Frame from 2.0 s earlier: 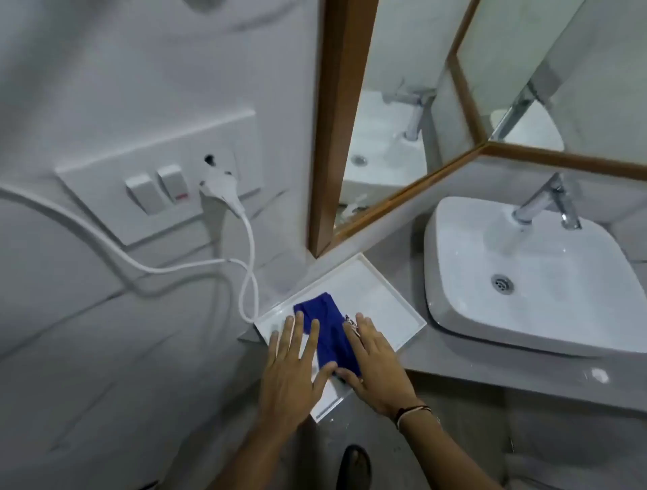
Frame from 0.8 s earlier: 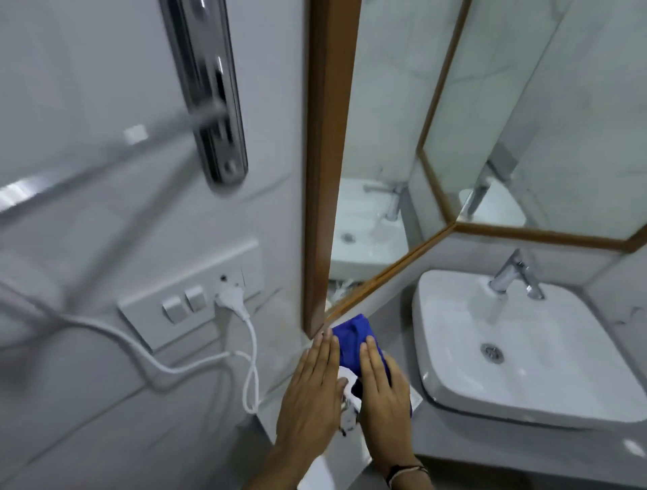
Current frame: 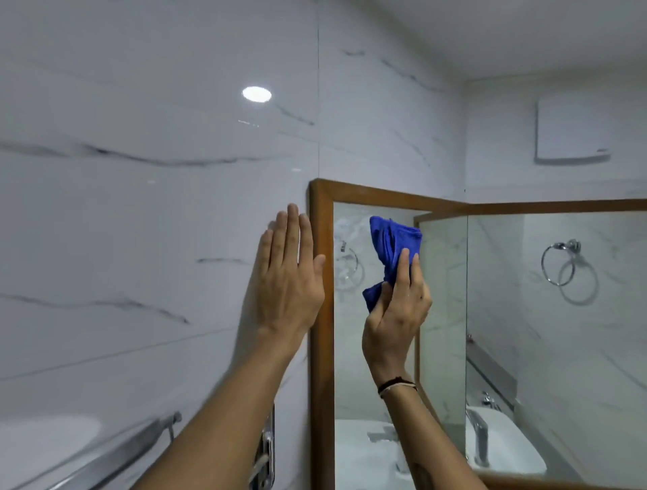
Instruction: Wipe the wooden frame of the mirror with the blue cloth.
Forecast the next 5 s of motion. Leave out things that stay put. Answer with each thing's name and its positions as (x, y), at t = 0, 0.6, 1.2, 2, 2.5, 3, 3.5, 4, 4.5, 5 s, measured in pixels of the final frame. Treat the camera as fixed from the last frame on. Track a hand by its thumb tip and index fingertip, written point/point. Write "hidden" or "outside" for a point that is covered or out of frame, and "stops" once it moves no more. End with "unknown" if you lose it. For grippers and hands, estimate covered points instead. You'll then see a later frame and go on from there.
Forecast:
blue cloth: (392, 253) (349, 236) (352, 231) (353, 235) (350, 242) (347, 263) (346, 247) (349, 276) (347, 339) (350, 354)
left hand: (316, 254)/(292, 215) (319, 254)/(304, 216) (320, 255)/(305, 218) (317, 257)/(306, 219) (318, 256)/(305, 218) (319, 258)/(306, 221) (320, 292)/(306, 257) (317, 328)/(304, 294) stops
right hand: (386, 288)/(406, 257) (343, 247)/(356, 215) (347, 242)/(363, 213) (346, 253)/(356, 219) (356, 258)/(368, 226) (338, 292)/(346, 252) (339, 273)/(348, 236) (340, 297)/(348, 260) (334, 350)/(341, 309) (331, 383)/(345, 343)

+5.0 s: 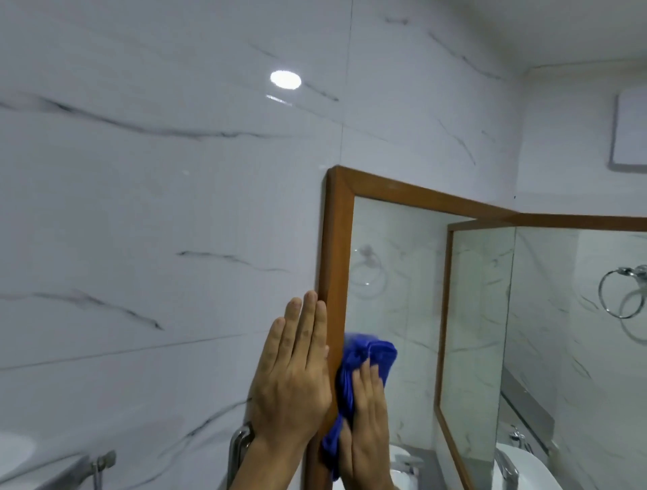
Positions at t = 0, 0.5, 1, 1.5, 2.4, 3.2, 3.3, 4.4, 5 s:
blue cloth: (360, 376) (371, 236) (410, 238) (415, 240) (358, 335) outside outside outside outside
left hand: (321, 344)/(311, 302) (328, 252)/(315, 208) (330, 255)/(315, 211) (333, 254)/(319, 210) (319, 353)/(312, 313) outside outside outside outside
right hand: (335, 408)/(355, 362) (379, 260)/(392, 216) (407, 252)/(424, 215) (405, 246)/(427, 217) (346, 372)/(356, 325) outside outside outside outside

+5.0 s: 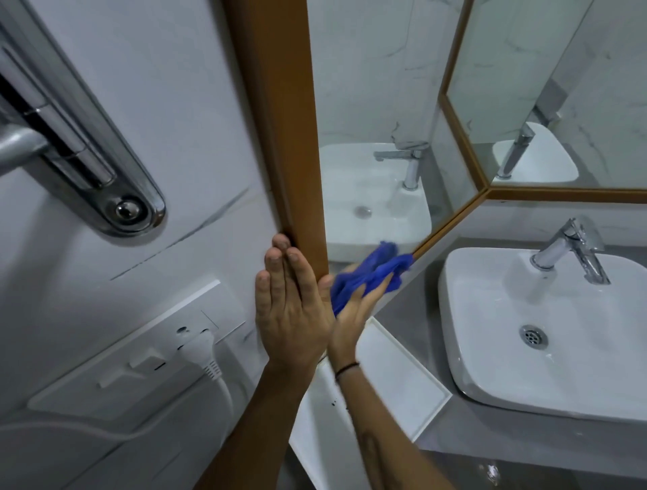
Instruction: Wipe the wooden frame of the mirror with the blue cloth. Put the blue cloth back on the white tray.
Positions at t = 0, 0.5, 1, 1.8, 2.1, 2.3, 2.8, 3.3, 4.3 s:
blue cloth: (370, 279) (367, 284) (364, 286) outside hidden hidden hidden hidden (354, 360)
right hand: (358, 282)/(385, 272) (368, 288)/(387, 265) (337, 298)/(366, 279) outside unknown

